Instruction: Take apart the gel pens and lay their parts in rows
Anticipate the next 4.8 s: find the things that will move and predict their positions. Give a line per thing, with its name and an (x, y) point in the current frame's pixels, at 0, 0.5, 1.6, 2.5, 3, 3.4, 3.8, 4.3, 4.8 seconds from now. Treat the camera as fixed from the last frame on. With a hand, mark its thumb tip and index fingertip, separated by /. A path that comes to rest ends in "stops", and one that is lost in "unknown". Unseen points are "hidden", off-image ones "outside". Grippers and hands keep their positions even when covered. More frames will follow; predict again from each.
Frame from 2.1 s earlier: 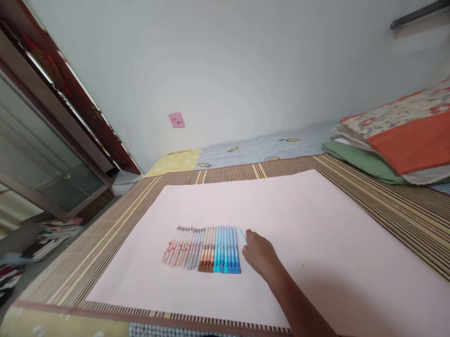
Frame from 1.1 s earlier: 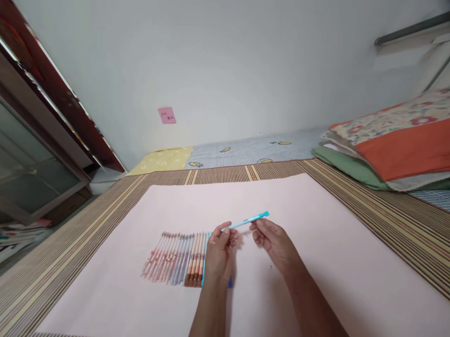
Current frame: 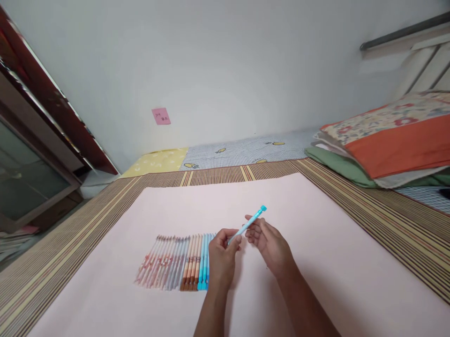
turquoise pen rear barrel: (257, 215) (257, 216) (264, 219) (266, 220) (265, 222) (264, 223) (264, 223) (272, 223) (287, 224)
turquoise pen front barrel: (238, 234) (237, 237) (243, 238) (242, 234) (240, 233) (236, 234) (232, 234) (228, 233) (228, 233)
left hand: (241, 235)/(240, 234) (240, 238)/(238, 239) (245, 238)/(247, 240) (234, 228)/(243, 243) (234, 227)/(241, 242) (238, 230)/(235, 237) (236, 229)/(232, 237) (229, 227)/(229, 234) (225, 229)/(227, 235)
right hand: (260, 219)/(247, 218) (249, 226)/(243, 223) (254, 223)/(249, 226) (255, 221)/(249, 223) (253, 222)/(248, 223) (253, 223)/(248, 223) (254, 222)/(254, 223) (263, 218)/(263, 220) (281, 220)/(283, 219)

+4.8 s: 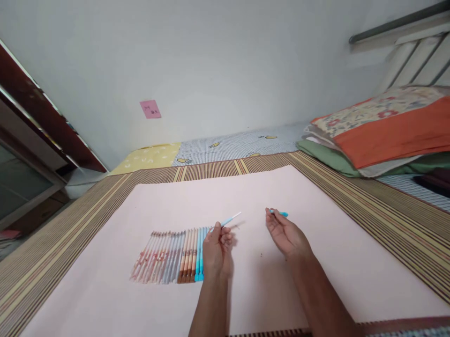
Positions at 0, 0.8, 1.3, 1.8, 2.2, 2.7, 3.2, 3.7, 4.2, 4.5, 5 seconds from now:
turquoise pen rear barrel: (279, 213) (287, 196) (284, 193) stops
turquoise pen front barrel: (223, 226) (223, 224) (225, 225) (226, 225) (226, 224) (227, 225) (227, 224) (231, 223) (233, 224) (241, 227) (238, 232)
white pen refill: (236, 215) (236, 215) (239, 216) (240, 217) (239, 216) (248, 214) (248, 217) (240, 219) (244, 222) (244, 229) (241, 234)
left hand: (220, 221)/(222, 227) (220, 221)/(221, 228) (222, 223)/(224, 228) (223, 224)/(224, 227) (226, 221)/(224, 224) (223, 224)/(226, 227) (223, 224)/(226, 225) (231, 220)/(229, 224) (236, 224)/(233, 224) (244, 227)/(241, 228) (243, 227)/(238, 232)
right hand: (274, 211)/(276, 209) (283, 194)/(281, 195) unknown

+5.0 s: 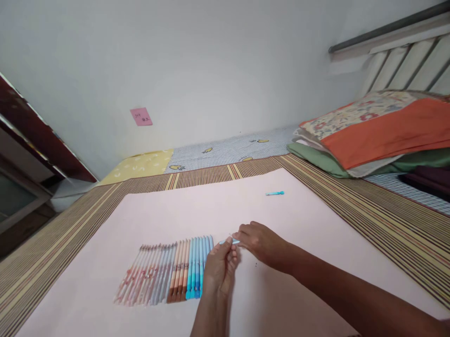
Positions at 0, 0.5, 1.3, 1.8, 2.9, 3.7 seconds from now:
turquoise pen front barrel: (231, 242) (264, 192) (270, 194) (271, 193) (262, 189) (265, 189)
white pen refill: (235, 243) (262, 194) (265, 192) (266, 194) (259, 190) (262, 190)
left hand: (236, 236)/(231, 242) (239, 235)/(239, 239) (243, 241)/(247, 246) (243, 241)/(247, 246) (274, 269)/(278, 274) (167, 236)/(166, 238)
right hand: (241, 241)/(236, 243) (267, 194)/(263, 194) (272, 186)/(268, 185) (279, 192)/(277, 192) (265, 193)/(260, 189) (223, 263)/(221, 257)

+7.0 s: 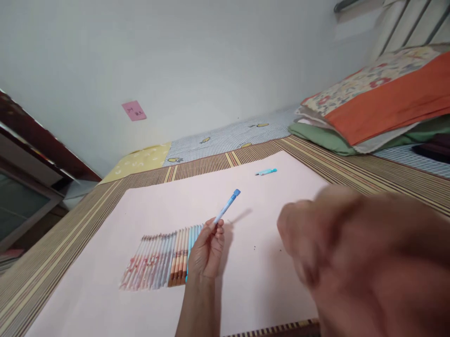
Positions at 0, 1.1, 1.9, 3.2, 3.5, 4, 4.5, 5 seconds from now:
blue pen rear barrel: (232, 198) (246, 198) (246, 199) (244, 195) (244, 196) (242, 198) (248, 194) (250, 196)
left hand: (216, 224)/(215, 221) (225, 220)/(225, 224) (218, 219)/(223, 227) (213, 217)/(230, 234) (224, 221)/(223, 222) (218, 220)/(220, 224) (222, 220)/(222, 228) (220, 221)/(219, 221)
right hand: (314, 223)/(319, 264) (229, 205)/(233, 212) (230, 206)/(230, 209) (230, 205)/(230, 208) (232, 204)/(230, 205) (229, 205)/(228, 206) (237, 198)/(236, 201) (235, 199)/(236, 201)

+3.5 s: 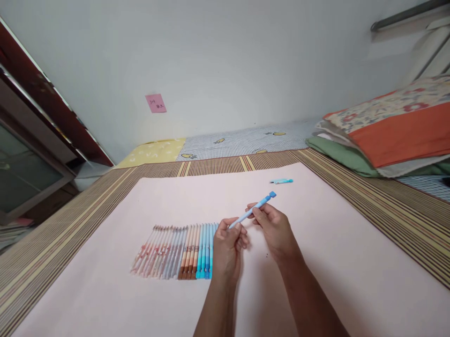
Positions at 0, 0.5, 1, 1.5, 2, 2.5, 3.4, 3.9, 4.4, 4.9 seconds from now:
blue pen rear barrel: (264, 200) (262, 202) (270, 199) (272, 201) (280, 199) (296, 199) (264, 207) (263, 209) (247, 212) (246, 211)
blue pen front barrel: (240, 220) (242, 218) (243, 220) (238, 221) (234, 222) (230, 221) (225, 217) (224, 217) (221, 214) (228, 219)
white pen refill: hidden hidden (255, 209) (253, 210) (255, 209) (263, 206) (243, 219) (242, 218) (236, 216) (238, 215)
left hand: (243, 222)/(239, 223) (237, 221)/(235, 224) (240, 221)/(236, 229) (238, 222)/(235, 221) (234, 219)/(231, 225) (224, 215)/(228, 224) (221, 220)/(224, 218) (219, 220)/(223, 217) (216, 218)/(219, 217) (230, 216)/(227, 218)
right hand: (251, 207)/(248, 207) (249, 207)/(245, 208) (258, 201)/(254, 204) (257, 202)/(254, 204) (263, 200)/(261, 200) (282, 196)/(278, 196) (255, 204)/(253, 207) (260, 206)/(259, 204) (241, 214)/(239, 212) (237, 214)/(238, 220)

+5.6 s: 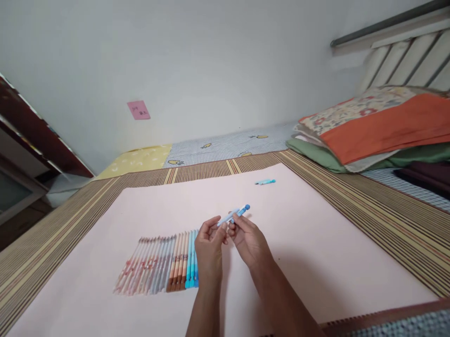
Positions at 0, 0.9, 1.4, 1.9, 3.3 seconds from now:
blue pen rear barrel: (240, 213) (261, 210) (271, 199) (278, 192) hidden
right hand: (231, 214)/(230, 218) (255, 206)/(259, 209) unknown

